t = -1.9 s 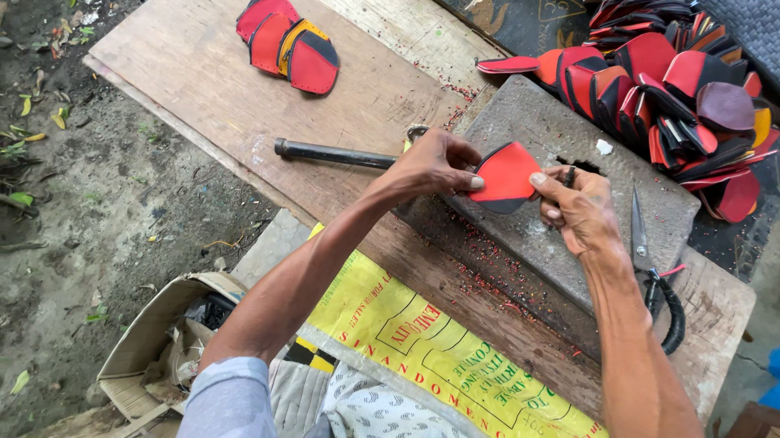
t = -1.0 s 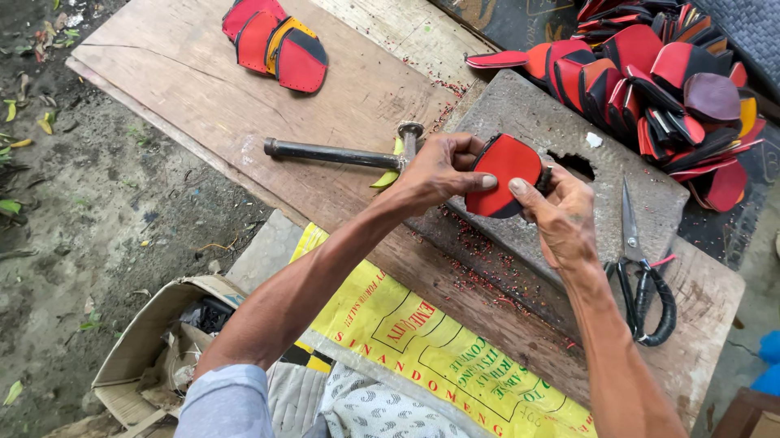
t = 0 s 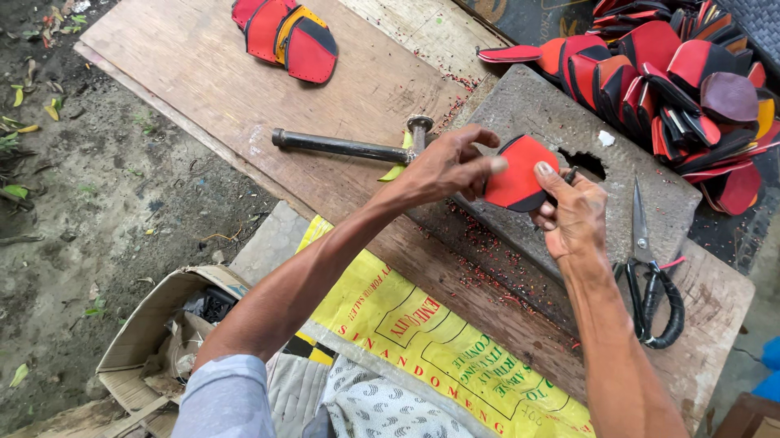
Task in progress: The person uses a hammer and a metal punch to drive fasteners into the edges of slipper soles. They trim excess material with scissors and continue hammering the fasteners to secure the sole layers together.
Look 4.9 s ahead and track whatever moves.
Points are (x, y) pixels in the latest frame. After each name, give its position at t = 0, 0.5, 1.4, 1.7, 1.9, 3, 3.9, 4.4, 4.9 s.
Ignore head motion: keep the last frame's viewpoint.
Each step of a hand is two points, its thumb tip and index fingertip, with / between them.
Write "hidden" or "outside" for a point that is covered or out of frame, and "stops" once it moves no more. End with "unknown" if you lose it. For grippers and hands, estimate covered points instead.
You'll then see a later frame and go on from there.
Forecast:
red and black leather piece: (520, 174) (506, 176) (498, 191) (495, 184) (495, 186) (493, 186) (485, 182) (486, 187) (476, 198)
metal claw hammer: (361, 150) (361, 150) (361, 150) (361, 150) (361, 150) (361, 150) (363, 154) (445, 146) (438, 173)
dark metal punch: (567, 178) (553, 184) (538, 198) (519, 186) (513, 184) (510, 181) (494, 181) (485, 180) (484, 179)
left hand: (494, 169)/(495, 153) (486, 187)/(484, 161) (475, 189)/(485, 174) (477, 195)/(488, 173) (477, 195)/(486, 173) (476, 186)/(486, 173) (384, 157)/(384, 151) (478, 147)/(459, 142) (488, 153)/(466, 148)
right hand: (541, 167)/(547, 177) (514, 188)/(527, 170) (563, 162)/(537, 178) (501, 188)/(515, 179) (500, 188)/(511, 177) (500, 176)/(503, 176) (480, 178)/(482, 183) (469, 183)/(479, 182) (470, 183)/(477, 181)

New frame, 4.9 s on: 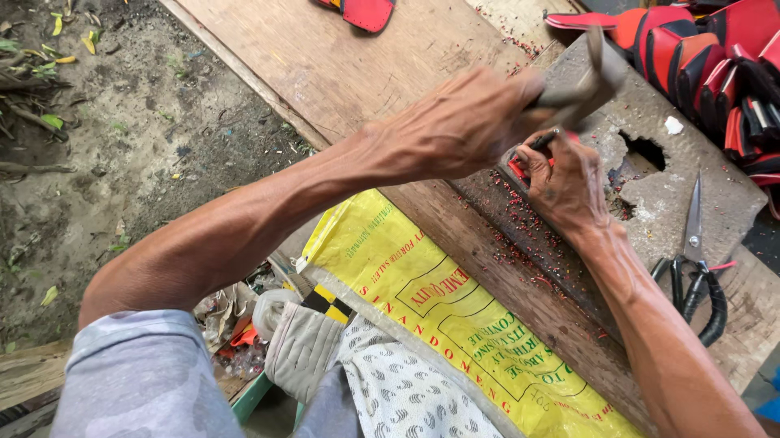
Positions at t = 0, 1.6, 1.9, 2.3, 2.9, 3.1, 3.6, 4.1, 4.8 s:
red and black leather piece: (526, 164) (535, 156) (537, 155) (539, 155) (542, 149) (541, 159) (544, 149) (543, 153) (542, 159)
metal claw hammer: (518, 103) hidden (534, 94) (530, 98) (557, 105) (565, 108) (538, 91) (612, 53) (532, 117)
dark metal punch: (539, 144) (548, 145) (555, 150) (560, 149) (560, 147) (564, 152) (569, 153) (564, 159) (580, 159)
right hand: (522, 146)/(531, 145) (533, 148)/(538, 155) (537, 149)/(546, 150) (547, 148)/(548, 153) (543, 151)/(541, 158) (546, 152)/(546, 158) (555, 154)/(556, 158) (547, 158)/(547, 162) (565, 160)/(561, 155)

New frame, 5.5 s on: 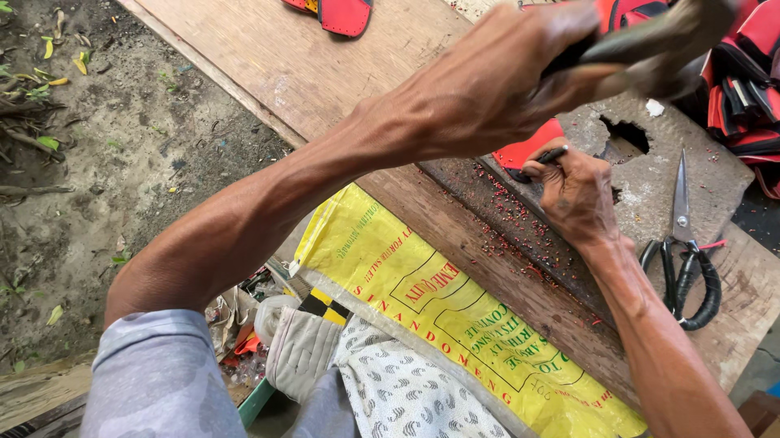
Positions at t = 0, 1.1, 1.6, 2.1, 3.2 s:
red and black leather piece: (526, 148) (504, 140) (502, 132) (513, 126) (496, 133)
metal claw hammer: (573, 57) (422, 123) (449, 99) (474, 96) hidden
dark metal punch: (548, 156) (528, 132) (534, 131) (531, 134) (516, 131)
left hand: (615, 78)/(589, 63) (458, 131)/(440, 122) (487, 125)/(472, 96) (498, 116)/(487, 96) (528, 10)/(506, 30)
right hand: (536, 155)/(535, 161) (515, 126)/(515, 134) (531, 125)/(530, 128) (515, 129)/(517, 134) (501, 131)/(505, 140)

